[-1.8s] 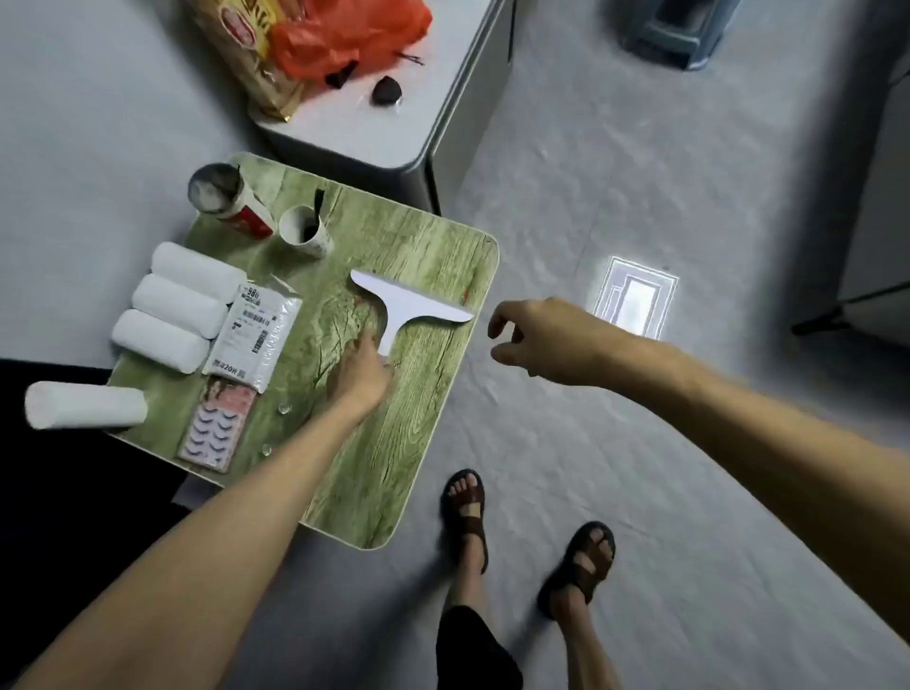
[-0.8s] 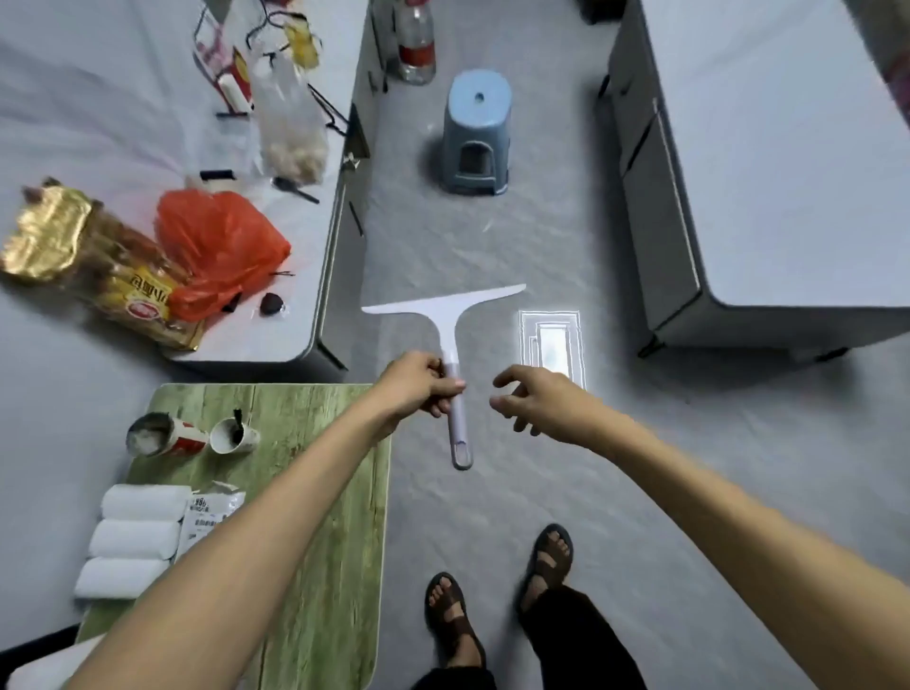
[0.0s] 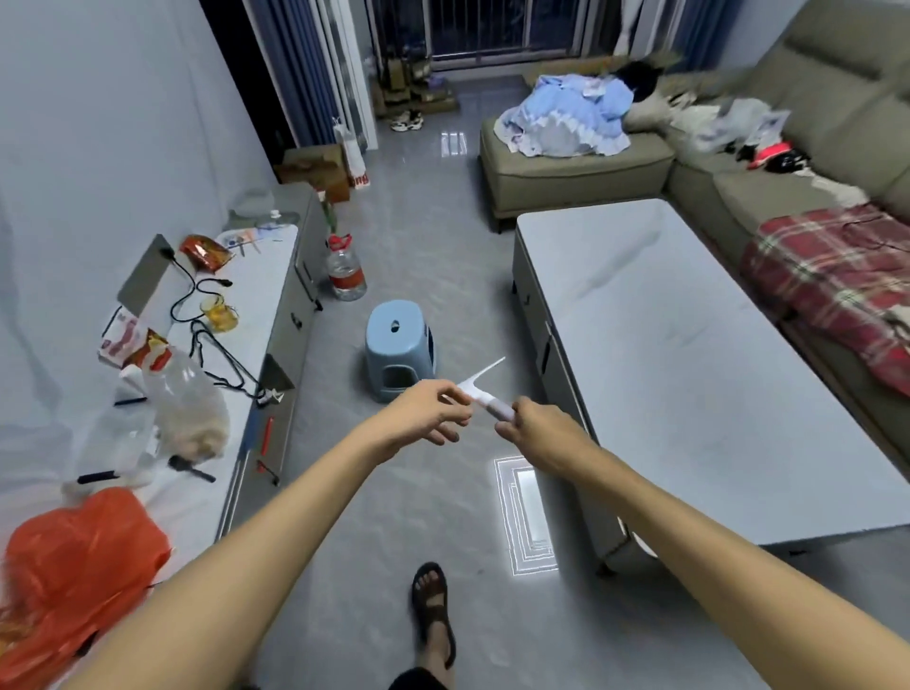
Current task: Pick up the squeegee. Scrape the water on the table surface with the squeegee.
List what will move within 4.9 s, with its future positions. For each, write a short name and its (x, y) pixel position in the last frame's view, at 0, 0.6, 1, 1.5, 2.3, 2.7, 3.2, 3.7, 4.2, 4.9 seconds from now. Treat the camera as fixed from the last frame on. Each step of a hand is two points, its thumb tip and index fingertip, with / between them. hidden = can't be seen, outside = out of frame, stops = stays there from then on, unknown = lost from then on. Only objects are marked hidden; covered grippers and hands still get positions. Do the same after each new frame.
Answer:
white squeegee: (483, 396) (528, 254) (559, 181) (599, 151) (651, 182) (664, 187) (643, 202) (673, 202) (653, 201) (616, 201)
left hand: (470, 412)/(470, 409) (509, 229)/(510, 228) (542, 162)/(542, 164) (571, 132)/(574, 137) (598, 185)/(601, 185) (594, 209)/(598, 211) (595, 206)/(599, 211) (596, 211)/(599, 214) (593, 205)/(595, 204) (583, 200)/(582, 197)
right hand: (502, 420)/(518, 427) (544, 257)/(555, 263) (571, 188)/(574, 184) (607, 151)/(604, 156) (647, 185)/(654, 189) (659, 192)/(666, 195) (639, 208)/(647, 206) (662, 209)/(672, 210) (648, 207)/(656, 208) (621, 213)/(625, 206)

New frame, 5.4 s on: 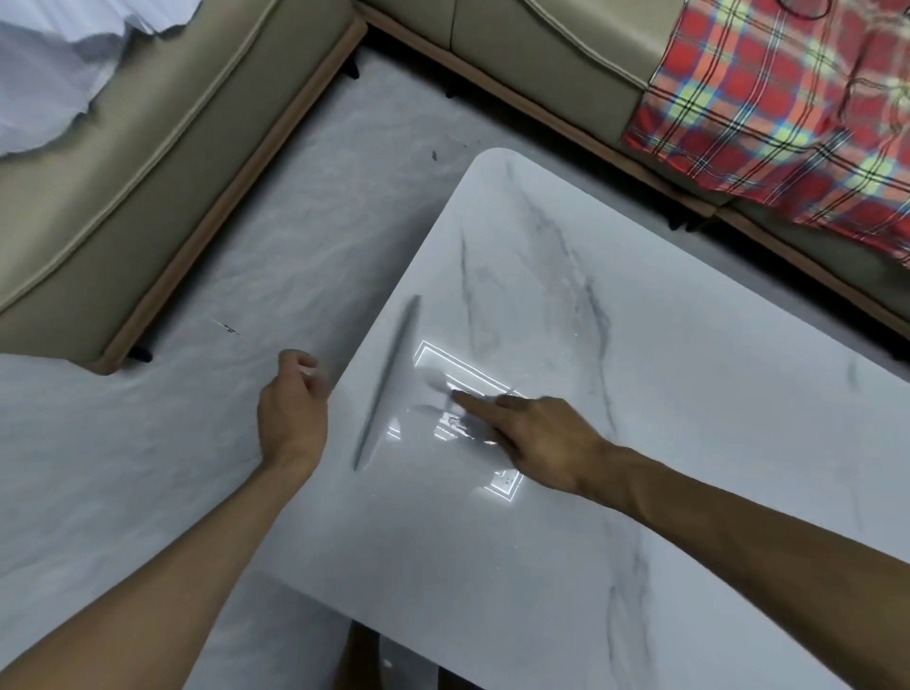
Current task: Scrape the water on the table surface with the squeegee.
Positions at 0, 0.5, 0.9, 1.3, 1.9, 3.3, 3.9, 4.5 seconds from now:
white squeegee: (415, 390) (433, 426) (332, 517) (309, 540) (262, 598) (454, 606) (428, 657) (508, 495)
left hand: (309, 372)/(309, 365) (317, 434)/(311, 406) (237, 473)/(239, 456) (233, 515)/(230, 494) (224, 529)/(226, 507) (321, 563)/(326, 540) (311, 546)/(305, 526) (366, 537)/(369, 517)
right hand: (494, 429)/(452, 388) (530, 453)/(482, 415) (396, 519)/(361, 485) (385, 535)/(350, 511) (324, 595)/(320, 567) (526, 620)/(516, 603) (480, 646)/(484, 627) (579, 512)/(567, 497)

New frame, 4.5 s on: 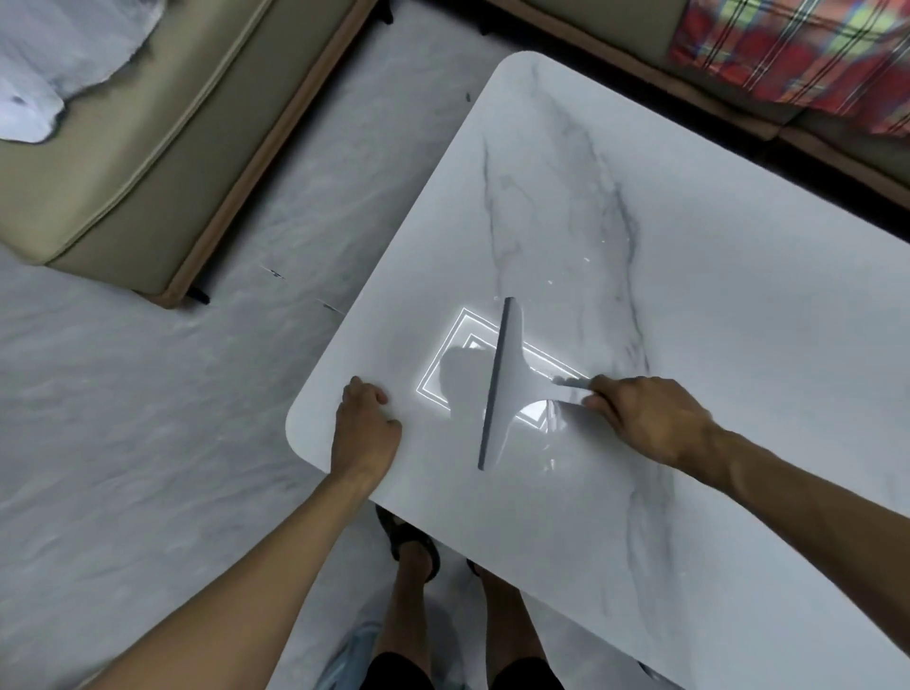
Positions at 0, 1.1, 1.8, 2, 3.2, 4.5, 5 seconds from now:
white squeegee: (525, 387) (507, 291) (733, 142) (701, 126) (789, 325) (798, 192) (789, 370)
left hand: (388, 423)/(391, 404) (388, 370)/(382, 355) (506, 322)/(502, 305) (515, 318)/(505, 300) (568, 339)/(570, 319) (532, 360)/(535, 340) (552, 355)/(528, 340)
right hand: (596, 397)/(586, 391) (571, 297)/(580, 311) (742, 181)/(726, 173) (710, 168)/(695, 163) (825, 392)/(819, 350) (785, 233)/(787, 213) (879, 444)/(869, 388)

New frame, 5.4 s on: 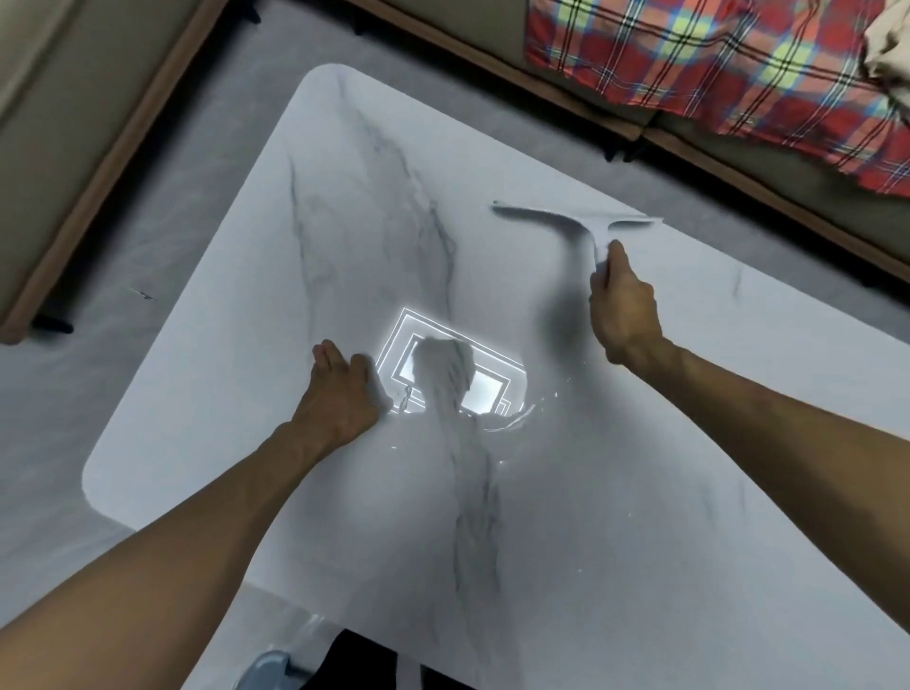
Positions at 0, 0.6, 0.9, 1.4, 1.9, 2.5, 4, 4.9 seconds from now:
white squeegee: (594, 228) (438, 411) (541, 491) (263, 620) (509, 561) (249, 574) (542, 643) (371, 629)
left hand: (362, 391)/(349, 368) (310, 430)/(319, 411) (275, 510)/(294, 491) (210, 569)/(224, 539) (281, 571)/(301, 538) (189, 576)/(195, 555) (376, 623)/(384, 588) (324, 604)/(322, 593)
right hand: (591, 273)/(595, 256) (510, 483)/(482, 430) (610, 542)/(587, 494) (321, 622)/(306, 581) (580, 595)/(558, 554) (299, 574)/(280, 543) (622, 659)/(587, 620) (423, 621)/(402, 591)

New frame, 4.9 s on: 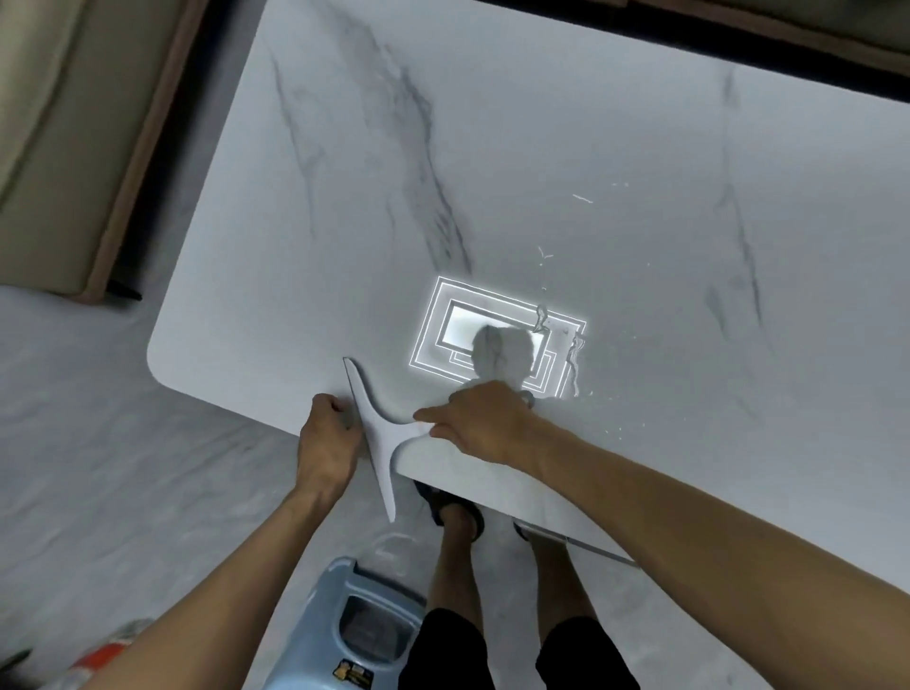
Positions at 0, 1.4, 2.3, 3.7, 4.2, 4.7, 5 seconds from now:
white squeegee: (388, 434) (673, 429) (642, 14) (460, 106) (772, 141) (766, 87) (767, 209)
left hand: (345, 416)/(343, 410) (469, 416)/(456, 398) (502, 290)/(504, 269) (423, 253)/(424, 249) (525, 283)/(524, 276) (530, 285)/(524, 303) (525, 285)/(523, 289)
right hand: (433, 424)/(415, 408) (744, 423)/(705, 405) (666, 60)/(649, 50) (528, 137)/(504, 101) (869, 174)/(843, 141) (780, 163)/(789, 121) (810, 275)/(810, 225)

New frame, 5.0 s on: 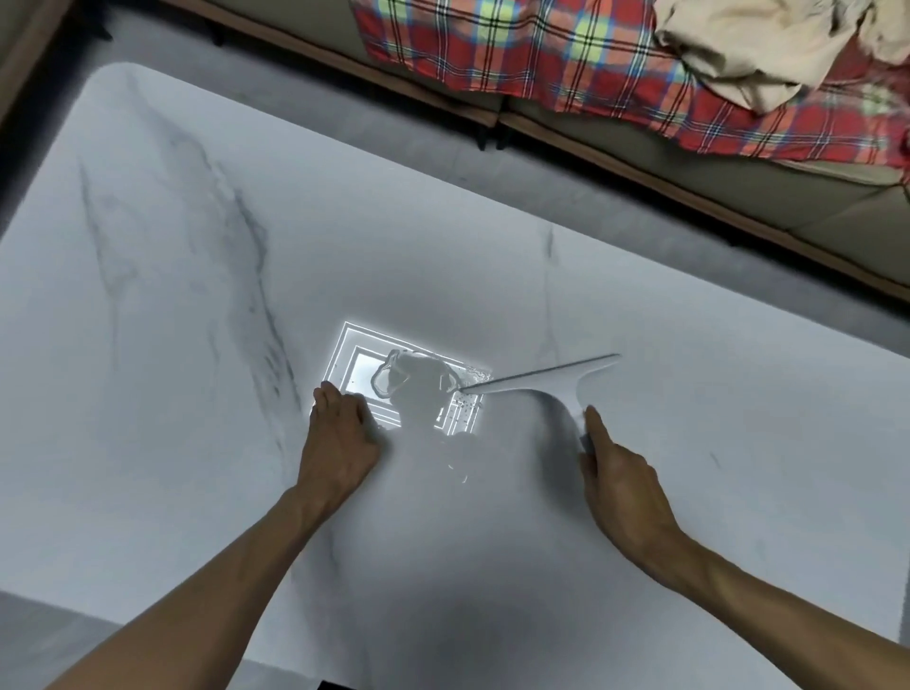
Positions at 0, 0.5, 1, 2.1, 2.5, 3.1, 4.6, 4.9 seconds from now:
white squeegee: (560, 384) (465, 240) (515, 421) (420, 430) (552, 463) (285, 684) (526, 688) outside
left hand: (345, 440)/(351, 435) (303, 488)/(314, 483) (310, 489)/(307, 468) (313, 484)/(301, 469) (308, 494)/(304, 487) (212, 602)/(209, 588) outside/(383, 666) (395, 678)/(394, 653)
right hand: (589, 455)/(593, 403) (459, 294)/(473, 253) (594, 469)/(561, 423) (508, 470)/(468, 430) (625, 498)/(593, 456) (345, 650)/(310, 631) outside/(569, 662) outside/(669, 679)

